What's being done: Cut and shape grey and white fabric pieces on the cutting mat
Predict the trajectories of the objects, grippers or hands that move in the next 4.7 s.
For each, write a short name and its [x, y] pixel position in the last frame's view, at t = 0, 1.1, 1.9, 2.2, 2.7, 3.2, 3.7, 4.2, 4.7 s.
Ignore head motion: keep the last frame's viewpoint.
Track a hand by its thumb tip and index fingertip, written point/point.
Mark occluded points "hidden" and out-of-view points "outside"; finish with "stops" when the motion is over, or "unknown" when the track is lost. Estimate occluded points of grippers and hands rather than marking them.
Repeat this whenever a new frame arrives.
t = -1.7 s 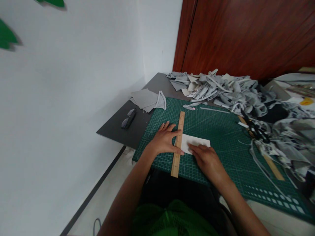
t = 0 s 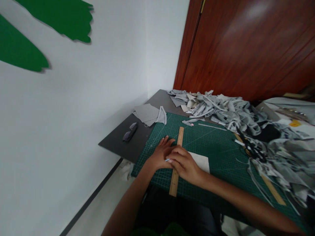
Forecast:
blue tailor's chalk: [168, 160] [176, 159] stops
left hand: [177, 167]/[179, 148] [183, 174]/[180, 142] [182, 174]/[180, 146] [182, 174]/[180, 145] [182, 174]/[181, 146] [181, 174]/[181, 145] [182, 174]/[181, 145] [175, 158]/[176, 152] [177, 168]/[176, 159]
right hand: [172, 158]/[166, 159] [178, 161]/[181, 156] [179, 161]/[180, 154] [179, 162]/[181, 156] [178, 162]/[180, 153] [178, 162]/[176, 151] [178, 161]/[176, 150] [177, 162]/[180, 155] [179, 161]/[180, 155]

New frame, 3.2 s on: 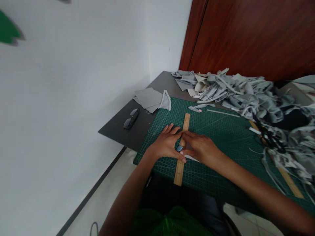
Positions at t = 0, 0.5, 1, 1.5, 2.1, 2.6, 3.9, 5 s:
blue tailor's chalk: [180, 149] [180, 149] [180, 149] [180, 148] [179, 147] [179, 146] [178, 137] [179, 138]
left hand: [186, 163]/[185, 133] [186, 163]/[185, 133] [179, 147]/[181, 140] [181, 156]/[180, 148] [178, 153]/[183, 143] [178, 153]/[183, 143] [175, 135]/[179, 136] [178, 137]/[181, 139]
right hand: [182, 150]/[181, 139] [182, 150]/[180, 138] [181, 151]/[184, 143] stops

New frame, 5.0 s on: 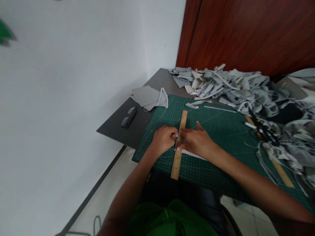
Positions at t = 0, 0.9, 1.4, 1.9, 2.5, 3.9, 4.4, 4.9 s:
blue tailor's chalk: [176, 135] [175, 138] [174, 142] [174, 148] [174, 140] [173, 153] [176, 135] [175, 141]
left hand: [175, 134]/[178, 136] [173, 139]/[178, 140] [173, 145]/[176, 145] [172, 152]/[177, 151] [172, 142]/[176, 141] [171, 156]/[177, 155] [175, 136]/[177, 141] [174, 142]/[177, 147]

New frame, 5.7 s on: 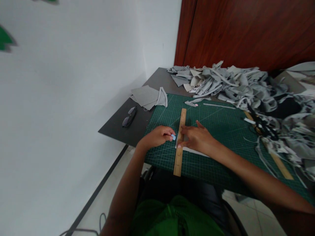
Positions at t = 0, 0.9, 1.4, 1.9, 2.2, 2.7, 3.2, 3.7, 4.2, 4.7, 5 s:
wooden ruler: [181, 142] [183, 141] [185, 141] [215, 125] [225, 132] [228, 137] [232, 127] [223, 134] stops
blue tailor's chalk: [173, 137] [173, 133] [173, 132] [172, 131] [173, 126] [198, 136] hidden hidden hidden hidden hidden
left hand: [172, 139]/[175, 138] [172, 134]/[175, 135] [172, 134]/[174, 134] [171, 132]/[173, 133] [172, 128]/[173, 127] [193, 138]/[198, 135] [198, 153]/[208, 152] [197, 156]/[209, 153] [198, 156]/[208, 153] stops
right hand: [178, 145]/[182, 138] [188, 147]/[178, 145] [189, 145]/[181, 152] [207, 129]/[192, 120] [206, 130]/[200, 124] [203, 133]/[199, 131] [209, 130]/[205, 123] [202, 138]/[202, 133] [203, 137]/[201, 135] stops

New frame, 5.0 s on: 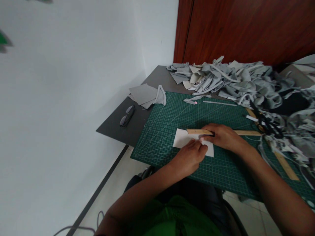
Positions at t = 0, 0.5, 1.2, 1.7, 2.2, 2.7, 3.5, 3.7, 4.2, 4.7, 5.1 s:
wooden ruler: [223, 132] [223, 133] [222, 133] [223, 132] [223, 132] [226, 126] [208, 140] [208, 141] [210, 143] stops
blue tailor's chalk: hidden hidden hidden [199, 147] [199, 147] [199, 147] [199, 147] [199, 147] [206, 137] [213, 127] hidden
left hand: [198, 154]/[206, 152] [197, 154]/[206, 152] [203, 154]/[204, 143] [198, 153]/[198, 142] [197, 152]/[197, 139] [199, 151]/[199, 142] [196, 150]/[198, 145] [196, 150]/[198, 147] [201, 143]/[200, 145] [200, 146]/[197, 144] [200, 148]/[195, 142]
right hand: [201, 136]/[200, 134] [201, 137]/[199, 134] [202, 136]/[200, 134] [201, 137]/[200, 133] [201, 136]/[200, 132] [209, 127]/[204, 124] [209, 149]/[202, 149] [213, 157]/[203, 154] [197, 150]/[198, 149] [208, 126]/[210, 127] [208, 146]/[201, 127]

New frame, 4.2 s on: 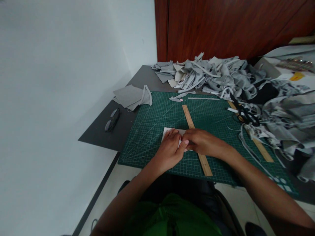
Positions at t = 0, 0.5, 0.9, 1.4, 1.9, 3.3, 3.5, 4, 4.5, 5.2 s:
blue tailor's chalk: [191, 134] [196, 124] hidden hidden hidden hidden hidden hidden hidden hidden
left hand: [186, 141]/[186, 142] [186, 144]/[184, 142] [187, 146]/[183, 140] [186, 147]/[183, 140] [186, 146]/[184, 139] [191, 147]/[183, 135] [189, 145]/[183, 135] [190, 144]/[182, 135] [192, 145]/[188, 133] [191, 145]/[188, 132]
right hand: [185, 147]/[185, 147] [192, 124]/[194, 124] [195, 143]/[188, 125] [192, 144]/[188, 125] [192, 143]/[188, 125] [193, 137]/[188, 126] stops

